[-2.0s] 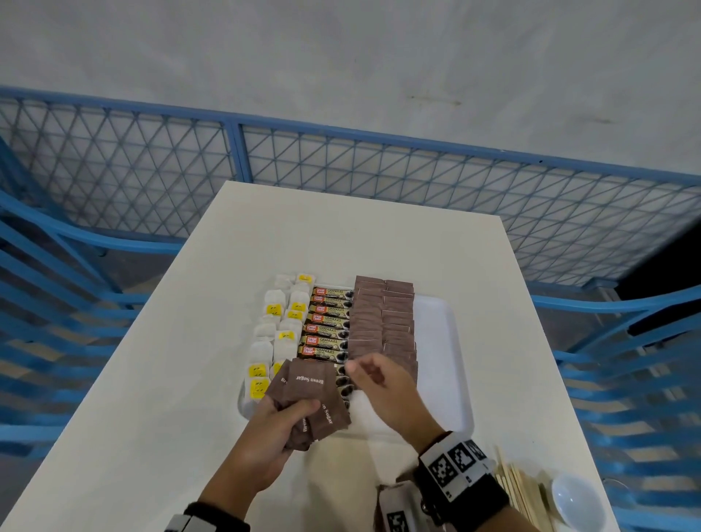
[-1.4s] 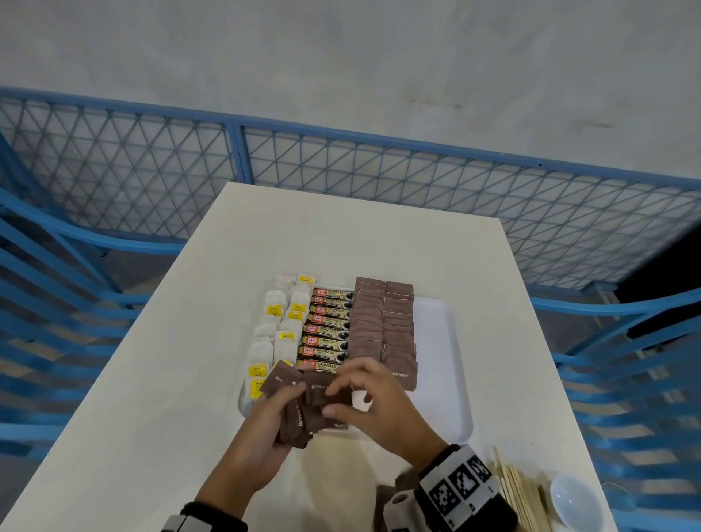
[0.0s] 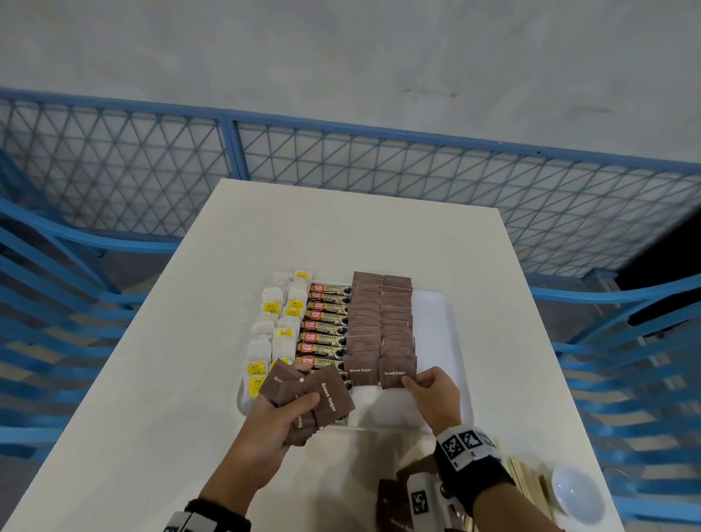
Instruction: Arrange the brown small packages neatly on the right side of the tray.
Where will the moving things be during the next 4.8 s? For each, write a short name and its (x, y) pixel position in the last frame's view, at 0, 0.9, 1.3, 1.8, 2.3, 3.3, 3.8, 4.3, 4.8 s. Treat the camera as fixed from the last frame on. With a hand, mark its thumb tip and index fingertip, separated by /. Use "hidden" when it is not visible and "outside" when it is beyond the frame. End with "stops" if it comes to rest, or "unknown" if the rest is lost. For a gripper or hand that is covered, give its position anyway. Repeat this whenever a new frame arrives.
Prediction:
stack of brown sugar packets: (300, 401) (288, 407) (293, 405) (298, 407) (294, 405) (298, 409) (302, 407) (310, 407) (312, 417)
brown sugar packet: (331, 395) (357, 372) (370, 379) (367, 377) hidden hidden hidden hidden hidden
brown sugar packet: hidden hidden hidden (319, 406) (322, 403) (375, 380) (367, 382) hidden hidden
brown sugar packet: hidden hidden hidden hidden hidden hidden (307, 390) (318, 391) (355, 382)
left hand: (318, 398)/(317, 368) (307, 395)/(310, 374) (302, 397)/(312, 373) (316, 398)/(319, 381) (317, 392)/(318, 379) (303, 394)/(313, 377) (315, 394)/(313, 383) (325, 398)/(319, 383) (319, 410)/(327, 388)
right hand: (406, 377)/(416, 381) (366, 384)/(368, 380) (381, 382)/(387, 383) (376, 375)/(387, 365) (328, 390)/(330, 394) (385, 393)/(391, 392) (375, 391)/(389, 386) (350, 372)/(362, 392) (366, 392)/(371, 393)

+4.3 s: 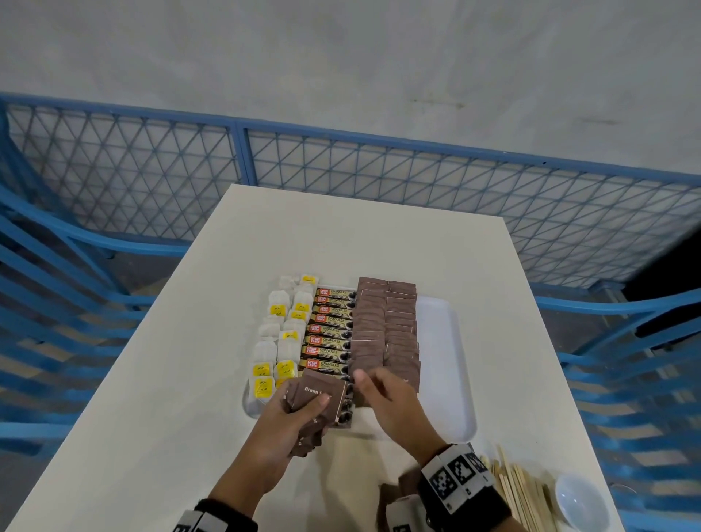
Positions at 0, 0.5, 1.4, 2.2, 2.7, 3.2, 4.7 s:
stack of brown sugar packets: (314, 408) (316, 418) (317, 415) (316, 428) (313, 423) (316, 421) (319, 429)
brown sugar packet: (322, 393) (359, 384) (368, 400) (369, 405) stops
brown sugar packet: hidden hidden hidden (378, 383) (414, 387) (403, 388) hidden
brown sugar packet: hidden hidden hidden hidden hidden (331, 416) (402, 390)
left hand: (329, 400)/(324, 384) (323, 411)/(331, 390) (329, 410)/(328, 393) (324, 423)/(336, 401) (327, 414)/(328, 399) (333, 409)/(331, 399) (320, 428)/(334, 398)
right hand: (354, 374)/(366, 395) (369, 395)/(375, 396) (378, 401)/(392, 398) (384, 392)/(386, 387) (419, 385)/(426, 379) (412, 374)/(425, 369) (412, 399)/(419, 384)

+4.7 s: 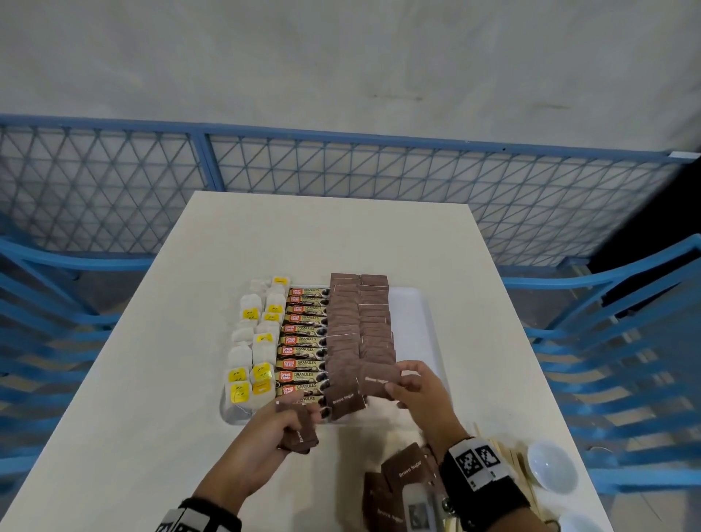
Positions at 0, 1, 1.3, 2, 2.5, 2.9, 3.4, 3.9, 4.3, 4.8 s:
stack of brown sugar packets: (298, 427) (317, 421) (316, 422) (346, 396) (349, 400) (350, 401) (348, 408) stops
pile of brown sugar packets: (394, 486) (394, 486) (394, 486) (394, 486) (394, 486) (394, 486) (410, 485) (418, 481) (411, 487) (404, 494)
brown sugar packet: hidden (329, 405) (360, 396) (384, 386) (382, 389) stops
left hand: (298, 426)/(311, 395) (335, 412)/(339, 399) (317, 411)/(342, 394) (345, 400)/(339, 388) (352, 421)/(343, 395) (348, 418)/(335, 407) (399, 445)/(393, 432) (418, 475)/(408, 456) (394, 439)/(393, 435) (385, 511)/(383, 458)
right hand: (388, 387)/(394, 371) (335, 401)/(327, 378) (373, 390)/(362, 386) (393, 389)/(396, 384) (392, 387)/(401, 380) (419, 380)/(422, 381) (446, 428)/(457, 424) (438, 429)/(458, 419) (441, 433)/(447, 442) (429, 474)/(424, 437)

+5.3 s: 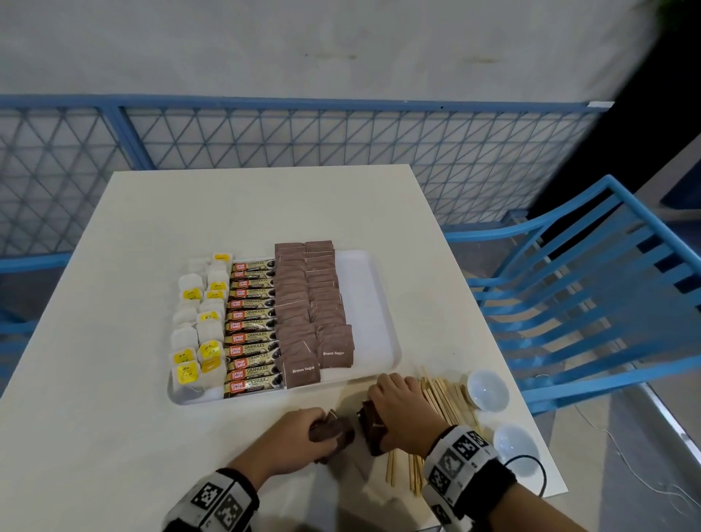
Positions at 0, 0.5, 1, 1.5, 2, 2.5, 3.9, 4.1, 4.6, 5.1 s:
pile of brown sugar packets: (348, 431) (297, 392) (323, 370) (302, 374) (282, 374) (231, 384) (247, 381) (245, 379) (245, 378) (255, 376)
brown sugar packet: hidden hidden (387, 418) (387, 418) (387, 415) (344, 357) hidden hidden hidden hidden
brown sugar packet: hidden hidden hidden hidden hidden hidden (278, 378) (286, 368) (338, 358) (327, 362)
left hand: (336, 440)/(331, 437) (302, 409)/(317, 378) (346, 387)/(350, 371) (316, 385)/(329, 377) (290, 386)/(303, 349) (240, 373)/(252, 362) (268, 378)/(262, 355) (271, 370)/(270, 355) (252, 369)/(264, 355) (269, 371)/(271, 351)
right hand: (378, 434)/(372, 387) (360, 416)/(349, 391) (329, 360)/(329, 358) (356, 376)/(349, 353) (386, 412)/(384, 384) (361, 362)/(352, 347) (274, 377)/(277, 370) (283, 374)/(282, 365) (344, 358)/(344, 355) (315, 348)/(317, 330)

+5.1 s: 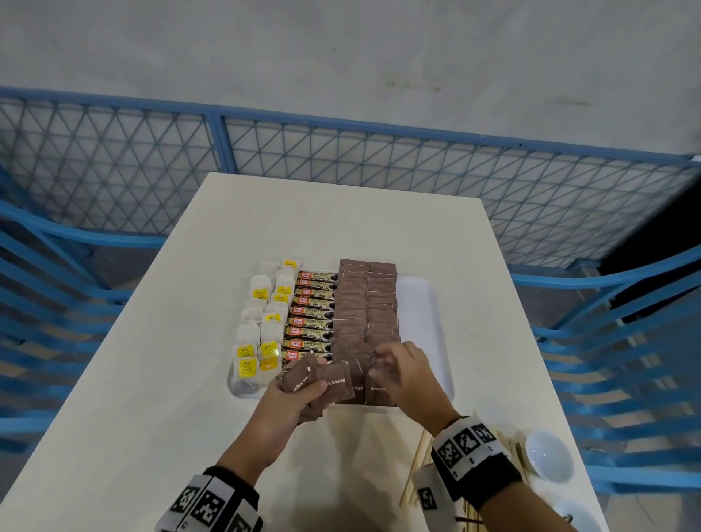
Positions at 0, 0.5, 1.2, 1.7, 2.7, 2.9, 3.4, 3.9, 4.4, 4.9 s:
pile of brown sugar packets: (313, 386) (309, 389) (303, 390) (313, 391) (308, 397) (306, 400) (288, 401) (283, 401) (297, 396) (294, 401)
brown sugar packet: (335, 381) (349, 383) (384, 387) (385, 388) hidden hidden hidden hidden hidden hidden
brown sugar packet: hidden hidden hidden hidden (339, 377) (356, 355) (348, 387) (344, 383) hidden hidden
brown sugar packet: hidden hidden hidden hidden hidden hidden hidden hidden (308, 389) (335, 369)
left hand: (327, 384)/(331, 364) (329, 384)/(335, 366) (321, 384)/(328, 368) (317, 380)/(334, 367) (328, 387)/(335, 376) (323, 386)/(328, 378) (302, 390)/(309, 375) (298, 389)/(303, 374) (304, 389)/(315, 367) (308, 388)/(316, 372)
right hand: (371, 369)/(375, 352) (356, 381)/(353, 370) (389, 380)/(380, 386) (389, 390)/(377, 370) (346, 388)/(350, 383) (363, 361)/(354, 352) (351, 379)/(346, 371) (348, 384)/(342, 364) (329, 363)/(329, 355) (334, 376)/(339, 369)

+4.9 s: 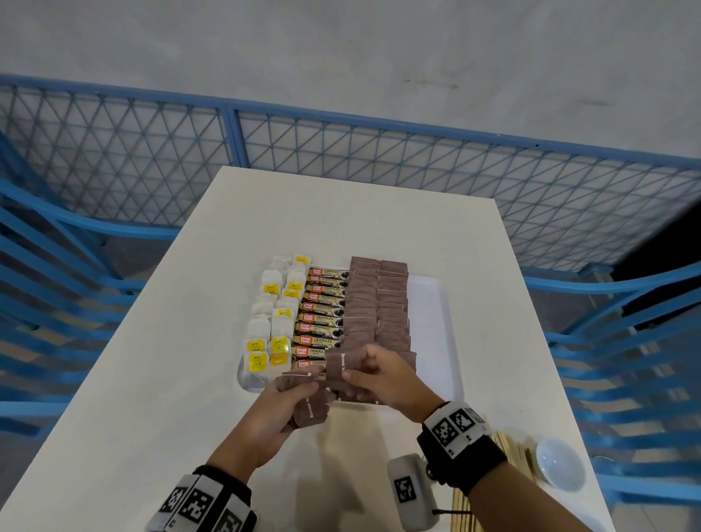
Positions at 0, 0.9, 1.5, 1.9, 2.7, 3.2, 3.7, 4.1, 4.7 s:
pile of brown sugar packets: (303, 397) (306, 390) (306, 392) (299, 392) (318, 392) (323, 385) (351, 379) (358, 385) (365, 389)
brown sugar packet: (345, 367) (357, 385) hidden hidden hidden hidden hidden hidden hidden
brown sugar packet: hidden (324, 387) (347, 376) (360, 382) (359, 383) (359, 384) hidden hidden hidden
brown sugar packet: hidden hidden hidden hidden (345, 384) (395, 369) (395, 387) stops
left hand: (318, 385)/(326, 370) (322, 388)/(326, 368) (330, 396)/(335, 381) (303, 383)/(316, 372) (330, 384)/(345, 371) (333, 381)/(340, 368) (345, 372)/(356, 358) (358, 377)/(365, 367) (364, 398)/(365, 377)
right hand: (344, 374)/(349, 368) (346, 363)/(351, 360) (345, 385)/(348, 359) (362, 381)/(368, 377) (344, 382)/(339, 360) (400, 375)/(399, 366) (400, 388)/(404, 379) (399, 389)/(401, 370) (394, 394)/(398, 369)

